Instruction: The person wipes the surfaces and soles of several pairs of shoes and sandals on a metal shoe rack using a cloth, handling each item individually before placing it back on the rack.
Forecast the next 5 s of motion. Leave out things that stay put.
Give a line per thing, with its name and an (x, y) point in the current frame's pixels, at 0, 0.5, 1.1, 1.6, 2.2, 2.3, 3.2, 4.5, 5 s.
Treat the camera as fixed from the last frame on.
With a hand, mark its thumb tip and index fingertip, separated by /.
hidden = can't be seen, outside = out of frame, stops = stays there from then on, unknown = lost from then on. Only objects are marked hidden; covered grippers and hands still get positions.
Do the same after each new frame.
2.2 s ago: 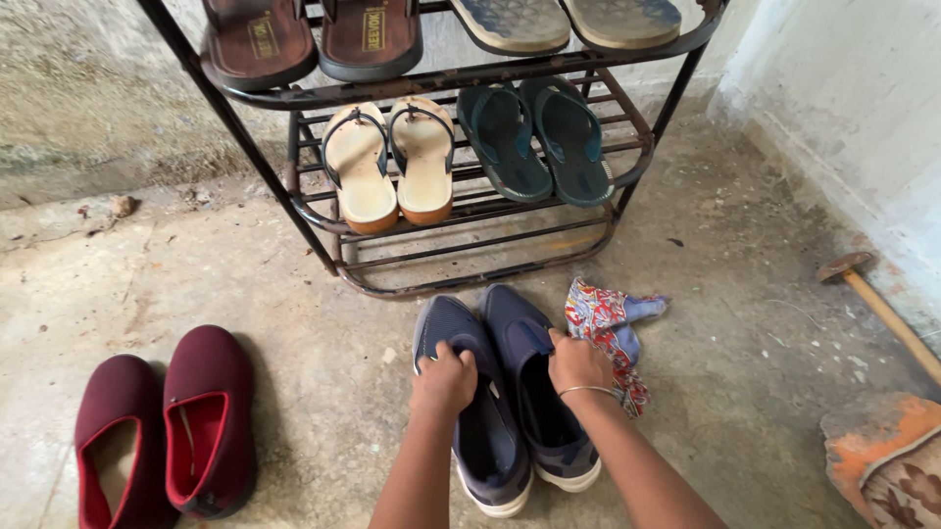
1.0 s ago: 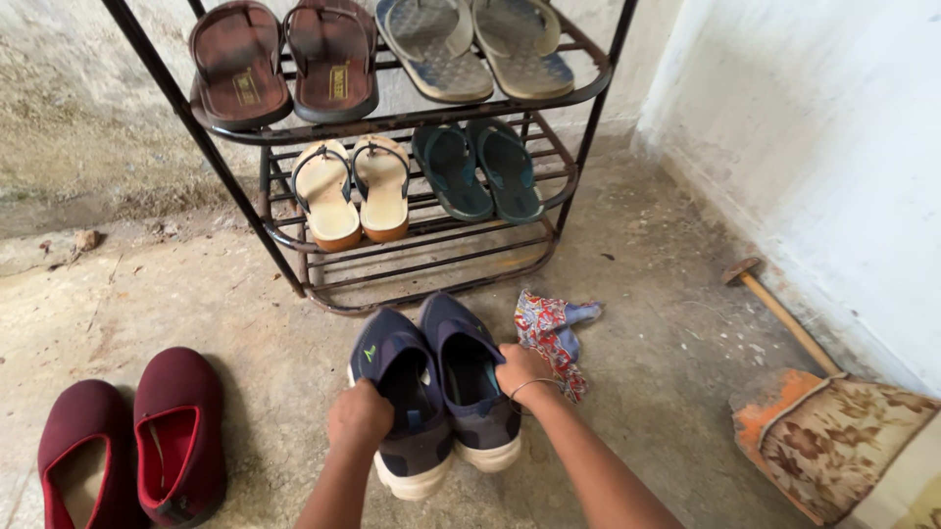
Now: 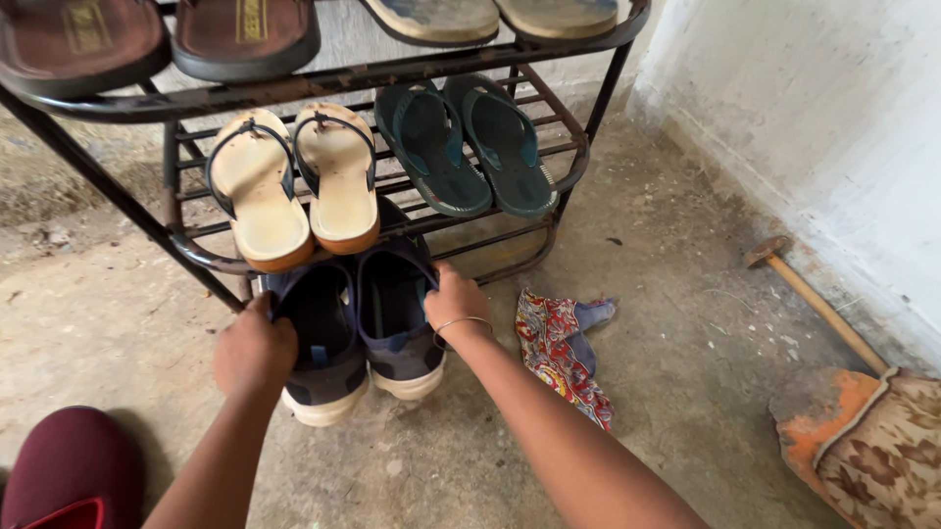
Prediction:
navy sneaker with white sole: (316, 326) (318, 300) (304, 291) (306, 274) (302, 282) stops
navy sneaker with white sole: (397, 301) (383, 288) (378, 283) (373, 260) (392, 267) stops
maroon slip-on shoe: outside outside outside outside outside outside (29, 473) (336, 443) (369, 448)
maroon slip-on shoe: (73, 485) (73, 485) (73, 485) (73, 485) (73, 485) (73, 485) (134, 454) (432, 434) (438, 429)
colorful patterned cloth: (562, 347) (562, 347) (562, 347) (562, 347) (562, 347) (562, 347) (562, 347) (562, 347) (542, 336)
left hand: (280, 322)/(269, 294) (301, 304)/(267, 295) (316, 350)/(267, 321) (310, 321)/(283, 302) (272, 352)/(264, 336) (185, 391)/(184, 379) (16, 519)/(4, 496) (369, 437)/(370, 429) (422, 418)/(398, 414)
right hand: (438, 289)/(438, 267) (401, 290)/(421, 277) (386, 357)/(417, 301) (386, 313)/(402, 289) (335, 365)/(344, 337) (253, 421)/(259, 396) (134, 492)/(163, 448) (461, 426)/(451, 402) (515, 390)/(531, 350)

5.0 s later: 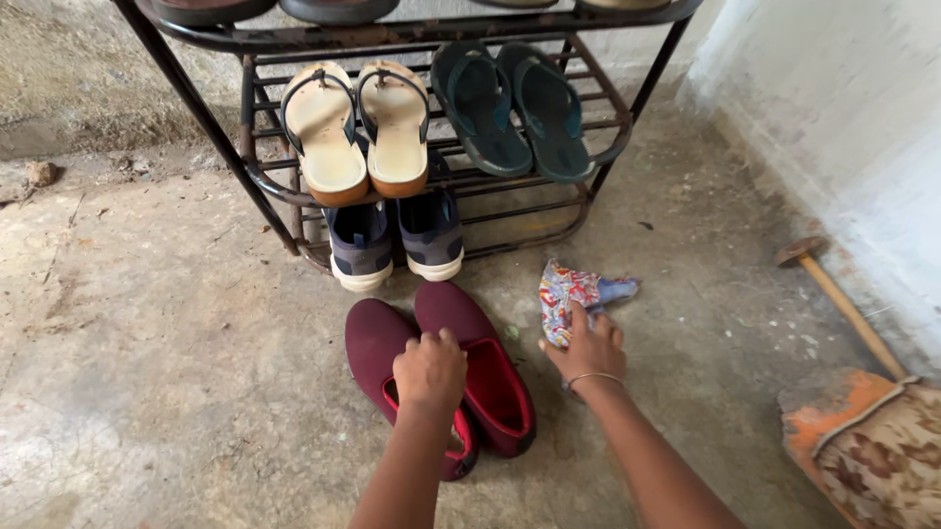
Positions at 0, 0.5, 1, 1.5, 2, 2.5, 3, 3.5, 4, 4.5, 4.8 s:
maroon slip-on shoe: (479, 367) (498, 360) (526, 367) (489, 328) (358, 309) (370, 216) (420, 284) (382, 253) (354, 221) (325, 239) (421, 252)
colorful patterned cloth: (576, 301) (515, 295) (522, 293) (515, 195) (579, 69) (580, 40) (438, 152) (444, 182) (518, 169) (503, 152) (506, 249)
left hand: (466, 356)/(444, 351) (472, 336)/(459, 315) (504, 321)/(497, 298) (475, 298)/(395, 275) (344, 293)/(224, 241) (362, 183)/(200, 133) (359, 188)/(254, 148) (362, 182)/(232, 127) (314, 187)/(203, 177) (307, 208)/(223, 240) (403, 219)/(329, 189)
right hand: (551, 342)/(569, 307) (524, 322)/(519, 290) (532, 333)/(537, 281) (532, 293)/(543, 216) (556, 213)/(577, 76) (571, 28)/outside (525, 147)/(534, 11) (561, 164)/(476, 104) (638, 136)/(589, 84) (639, 127)/(597, 71) (483, 272)/(515, 200)

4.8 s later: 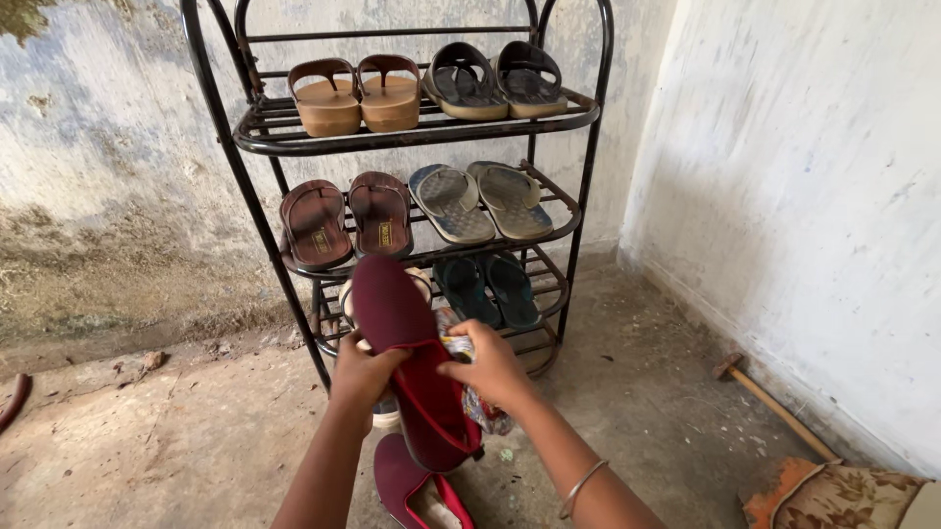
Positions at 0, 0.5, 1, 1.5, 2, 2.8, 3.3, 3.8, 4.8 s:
maroon slip-on shoe: (413, 361) (390, 385) (388, 370) (365, 352) (362, 357) (358, 335) (322, 342) (326, 330) (318, 323)
colorful patterned cloth: (468, 367) (428, 329) (437, 343) (439, 379) (434, 321) (470, 347) (449, 348) (420, 369) (413, 349)
left hand: (405, 347)/(368, 339) (369, 313)/(299, 365) (351, 325)/(320, 341) (347, 317)/(298, 321) (346, 321)/(296, 311) (301, 322)/(270, 321) (268, 342)/(233, 382) (274, 346)/(248, 406) (267, 320)/(223, 369)
right hand: (442, 368)/(455, 334) (428, 393)/(421, 368) (434, 364)/(427, 337) (472, 351)/(441, 336) (479, 311)/(451, 281) (495, 346)/(466, 338) (484, 329)/(457, 309) (451, 343)/(432, 323) (448, 339)/(423, 309)

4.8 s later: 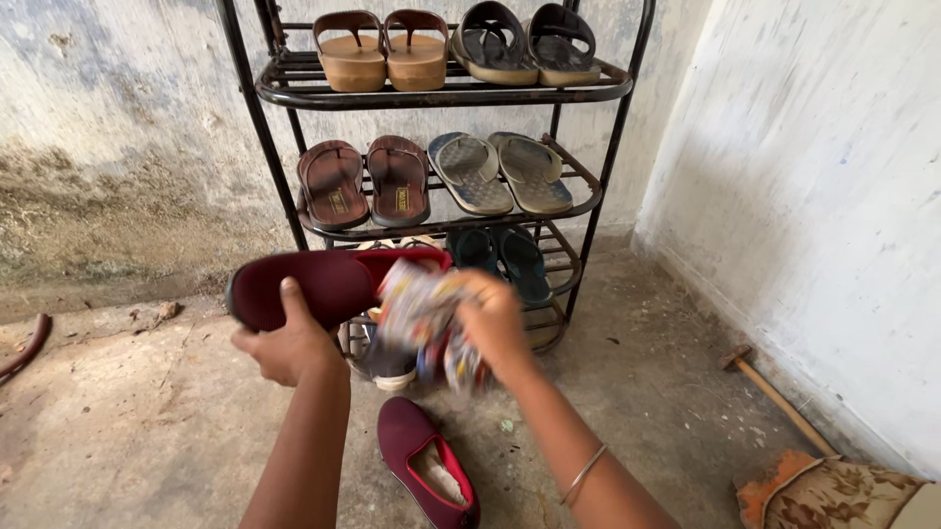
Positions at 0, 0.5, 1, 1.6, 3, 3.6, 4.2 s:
maroon slip-on shoe: (338, 288) (383, 326) (385, 332) (425, 335) (346, 342) (351, 330) (379, 317)
colorful patterned cloth: (431, 320) (481, 294) (482, 275) (502, 291) (516, 266) (496, 302) (490, 350)
left hand: (289, 280)/(244, 325) (383, 290)/(333, 279) (385, 300)/(352, 275) (415, 300)/(390, 274) (291, 306)/(258, 371) (285, 298)/(266, 366) (343, 271)/(282, 314)
right hand: (466, 313)/(443, 281) (522, 291)/(505, 261) (512, 290)/(493, 255) (463, 325)/(489, 280) (533, 281)/(538, 244) (523, 323)/(508, 287) (521, 334)/(492, 326)

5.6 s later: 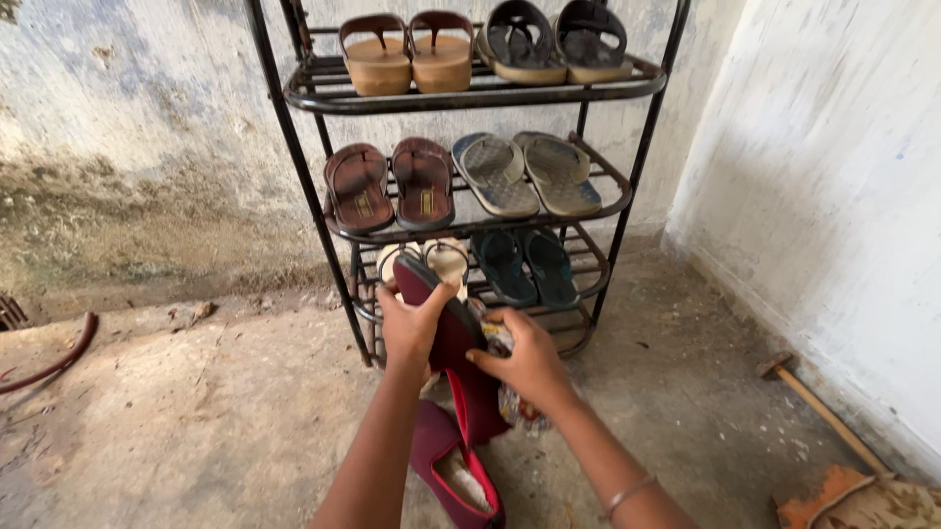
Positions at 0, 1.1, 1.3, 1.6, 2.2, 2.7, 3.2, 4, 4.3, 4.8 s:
maroon slip-on shoe: (453, 345) (462, 378) (458, 363) (444, 360) (406, 340) (392, 339) (394, 337) (418, 357) (436, 360) (453, 365)
colorful patterned cloth: (503, 360) (502, 323) (558, 283) (487, 367) (528, 318) (555, 309) (563, 296) (494, 305) (472, 354) (510, 372)
left hand: (449, 286)/(402, 286) (447, 308)/(437, 290) (441, 308)/(432, 292) (419, 313)/(406, 306) (338, 312)/(336, 311) (316, 323)/(314, 333) (323, 338)/(320, 359) (380, 306)/(362, 306) (408, 301)/(396, 290) (416, 300)/(426, 288)
right hand: (470, 357)/(487, 319) (544, 313)/(532, 273) (585, 290)/(589, 255) (509, 350)/(489, 334) (552, 342)/(528, 317) (573, 320)/(565, 292) (567, 321)/(579, 286) (523, 319)/(514, 283) (506, 338)/(485, 317) (475, 321)/(477, 300)

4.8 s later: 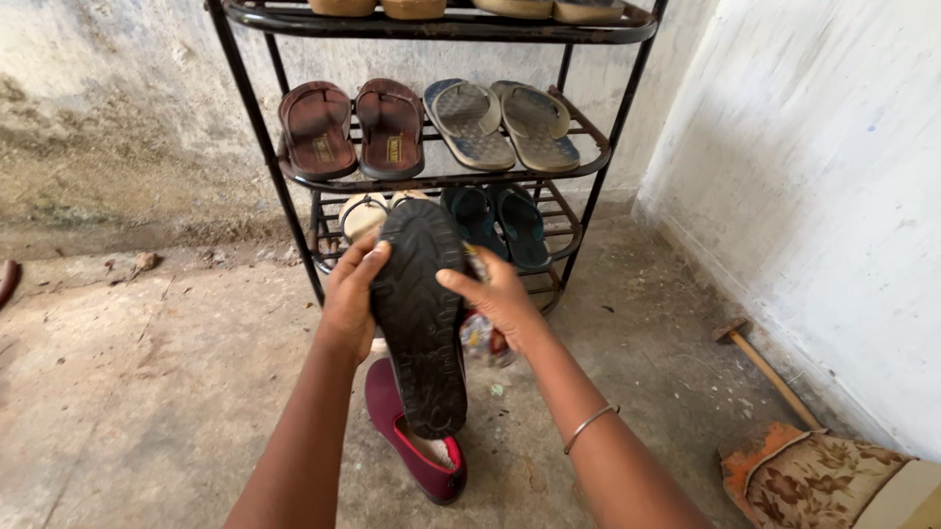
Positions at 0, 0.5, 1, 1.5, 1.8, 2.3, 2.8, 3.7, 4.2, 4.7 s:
maroon slip-on shoe: (422, 316) (395, 322) (368, 300) (367, 308) (340, 297) (343, 294) (338, 287) (345, 276) (368, 273) (378, 284)
colorful patterned cloth: (482, 323) (458, 310) (476, 289) (490, 244) (454, 343) (475, 337) (507, 338) (465, 338) (454, 309) (444, 296)
left hand: (382, 245)/(392, 233) (335, 262)/(352, 270) (293, 261)/(317, 260) (294, 268)/(317, 271) (272, 274)/(296, 273) (258, 276)/(282, 275) (248, 283)/(271, 282) (280, 269)/(293, 274) (321, 254)/(331, 262) (351, 268)/(336, 277)
right hand: (446, 269)/(448, 248) (440, 286)/(444, 251) (513, 276)/(499, 250) (529, 248)/(523, 215) (477, 317)/(446, 293) (504, 319)/(478, 299) (534, 316)/(513, 299) (492, 323)/(472, 300) (482, 300)/(461, 272) (463, 286)/(457, 271)

